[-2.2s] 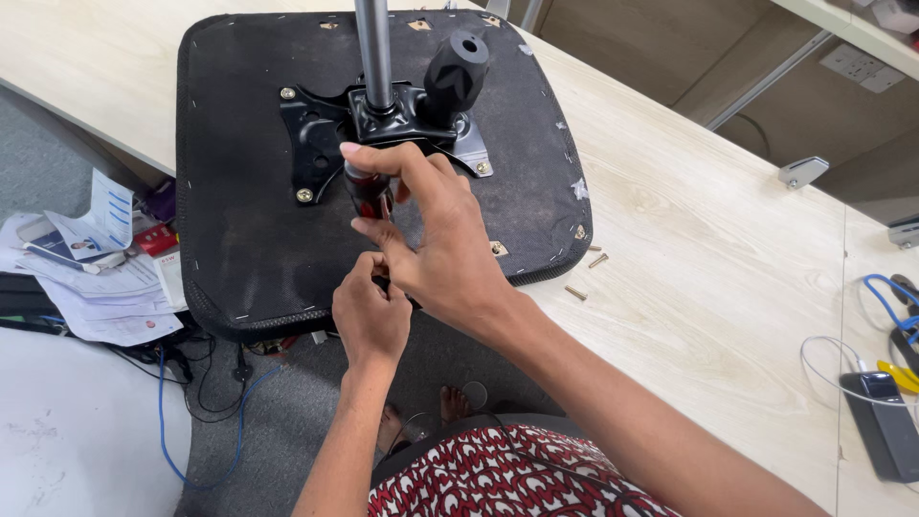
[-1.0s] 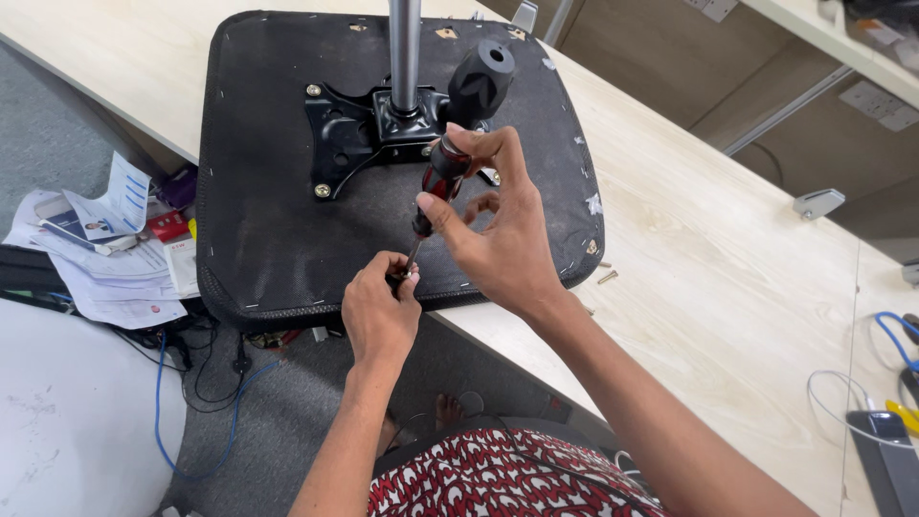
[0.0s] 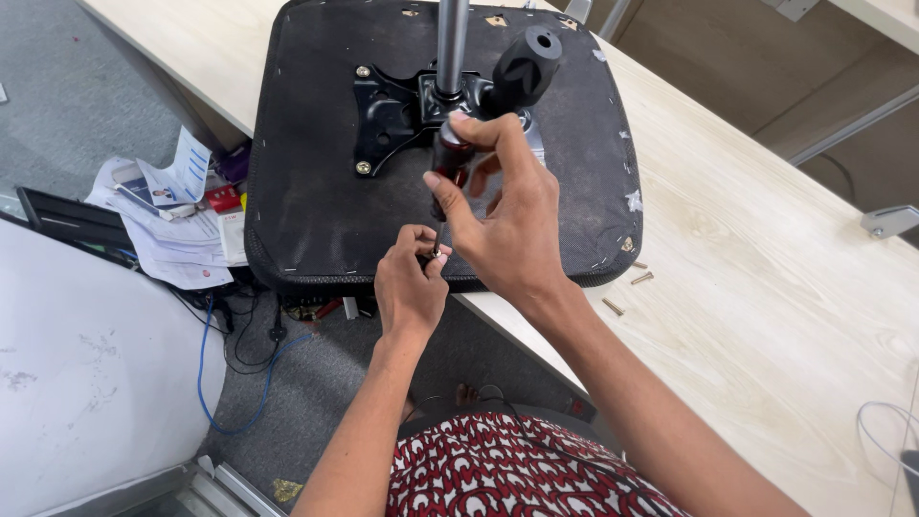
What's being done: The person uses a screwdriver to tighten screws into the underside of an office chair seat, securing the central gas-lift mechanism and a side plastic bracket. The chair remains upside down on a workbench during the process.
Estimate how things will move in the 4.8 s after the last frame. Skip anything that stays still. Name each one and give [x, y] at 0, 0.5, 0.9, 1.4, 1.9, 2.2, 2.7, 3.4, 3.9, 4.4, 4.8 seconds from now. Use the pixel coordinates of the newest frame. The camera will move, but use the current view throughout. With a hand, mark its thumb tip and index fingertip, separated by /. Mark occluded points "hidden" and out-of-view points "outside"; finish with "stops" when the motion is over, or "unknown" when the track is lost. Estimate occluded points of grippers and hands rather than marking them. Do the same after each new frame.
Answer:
red and black screwdriver: [447, 175] [448, 172] [453, 181] [461, 177] [472, 171] [474, 176] [462, 175] [455, 185] [454, 177] [447, 186] [433, 189]
left hand: [439, 256]/[433, 239] [442, 256]/[439, 249] [443, 256]/[443, 256] [443, 259]/[443, 254] [442, 260]/[432, 233] [446, 258]/[434, 240] [445, 258]/[435, 243] [443, 255]/[437, 248] [443, 257]/[436, 250] [446, 252]/[437, 246] [443, 251]/[428, 252]
right hand: [428, 182]/[454, 129] [443, 186]/[453, 112] [424, 180]/[458, 133] [438, 163]/[472, 133] [447, 171]/[494, 122] [442, 174]/[496, 127] [437, 185]/[478, 133] [423, 181]/[464, 143] [429, 193]/[461, 133] [428, 198]/[454, 142] [412, 201]/[421, 144]

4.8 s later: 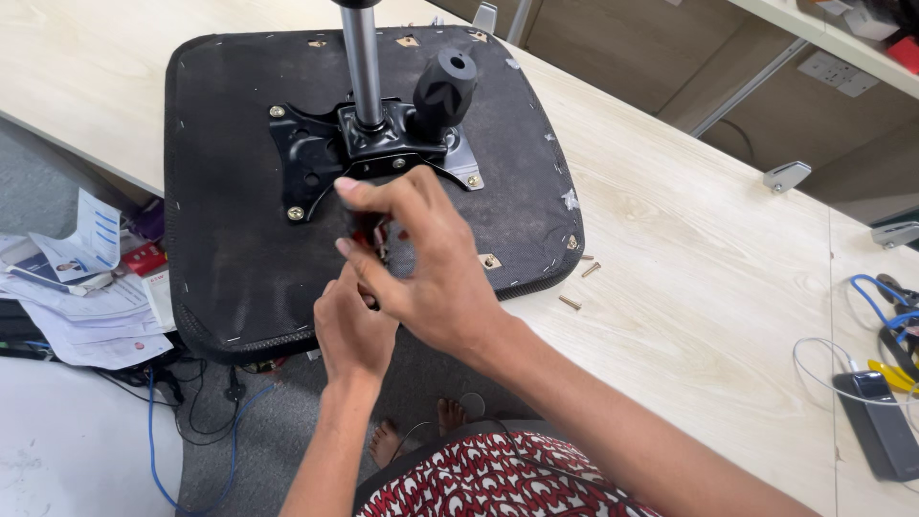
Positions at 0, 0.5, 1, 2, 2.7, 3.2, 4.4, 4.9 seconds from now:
red and black screwdriver: [368, 237] [385, 236] [397, 225] [385, 230] [396, 219] [394, 224] hidden [386, 215]
right hand: [348, 251]/[346, 193] [355, 233]/[364, 177] [362, 234]/[375, 163] [340, 152]/[364, 198] [357, 160]/[359, 169] [360, 155]/[362, 190] [349, 185]/[341, 193] [346, 182]/[344, 191]

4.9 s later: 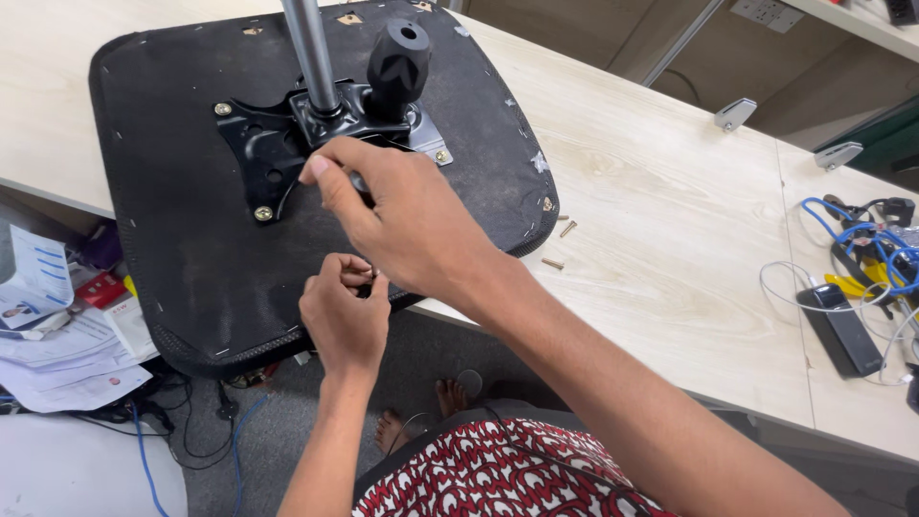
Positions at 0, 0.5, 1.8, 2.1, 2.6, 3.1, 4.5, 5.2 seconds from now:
red and black screwdriver: [363, 198] [364, 202] [372, 197] [374, 195] [372, 195] [371, 221] stops
right hand: [317, 167]/[314, 178] [308, 165]/[340, 219] [322, 163]/[352, 216] [327, 156]/[348, 213] [325, 161]/[346, 205] [321, 157]/[333, 182] [308, 169]/[322, 202] [314, 160]/[324, 200]

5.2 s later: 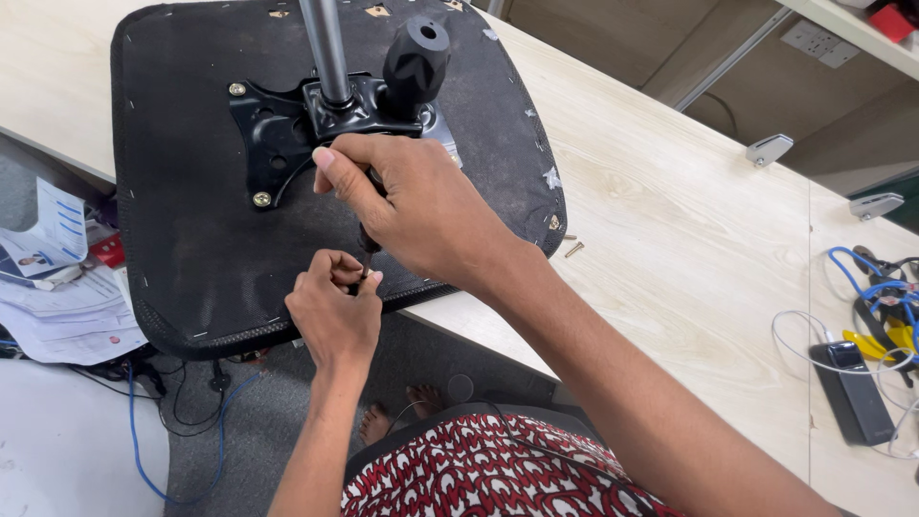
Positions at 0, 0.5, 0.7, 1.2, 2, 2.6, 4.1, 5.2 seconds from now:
red and black screwdriver: [370, 223] [374, 214] [377, 209] [371, 202] [351, 198] [363, 209] [367, 206] [361, 198]
left hand: [377, 274]/[360, 272] [391, 287]/[361, 267] [377, 279]/[357, 271] [366, 281]/[363, 271] [383, 281]/[364, 277] stops
right hand: [323, 159]/[332, 198] [330, 153]/[340, 183] [317, 154]/[321, 163] [349, 187]/[363, 152] [331, 221]/[331, 155] [324, 208]/[343, 154] [320, 225]/[348, 146] [331, 208]/[351, 147]

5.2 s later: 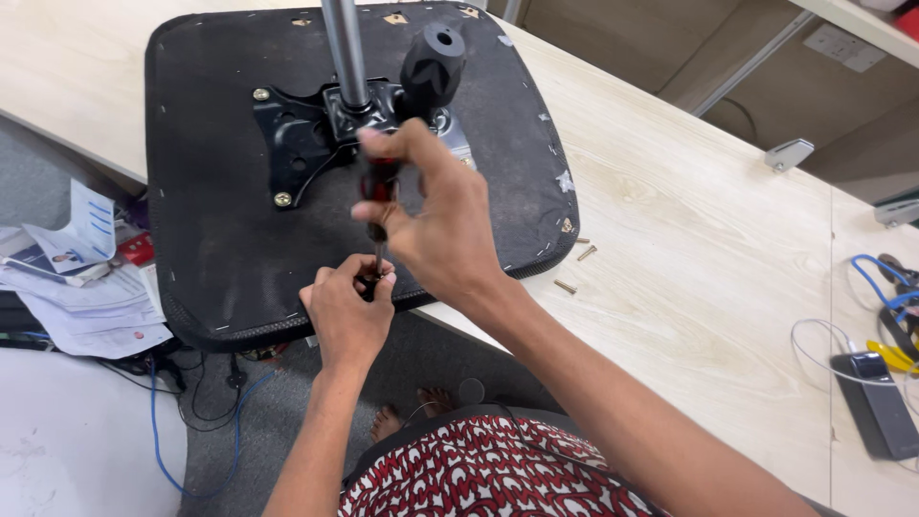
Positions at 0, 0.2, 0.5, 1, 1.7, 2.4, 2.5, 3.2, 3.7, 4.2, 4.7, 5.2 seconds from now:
red and black screwdriver: [379, 194] [390, 190] [397, 192] [372, 192] [400, 187] [402, 192] [390, 188] [397, 186] [372, 188] [374, 192] [394, 186] [368, 187]
right hand: [350, 204]/[370, 144] [357, 207]/[395, 144] [350, 198]/[401, 151] [345, 220]/[365, 150] [369, 192]/[407, 146] [360, 178]/[408, 142] [370, 199]/[394, 144] [362, 180]/[405, 146] [351, 211]/[363, 153] [333, 208]/[358, 144] [350, 184]/[392, 133] [346, 205]/[355, 150]

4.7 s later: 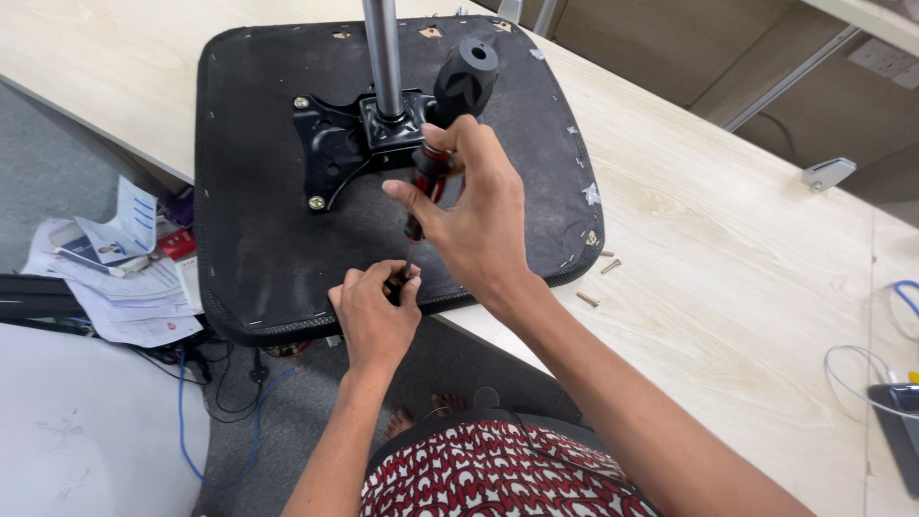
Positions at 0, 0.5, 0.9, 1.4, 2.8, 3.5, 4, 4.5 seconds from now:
red and black screwdriver: [425, 191] [402, 191] [406, 190] [415, 196] [395, 194] [410, 194] stops
right hand: [384, 188]/[426, 141] [380, 207]/[391, 156] [385, 213]/[407, 162] [368, 204]/[415, 155] [383, 212]/[399, 164] [367, 192]/[406, 147] [373, 215]/[410, 162] [381, 220]/[400, 167]

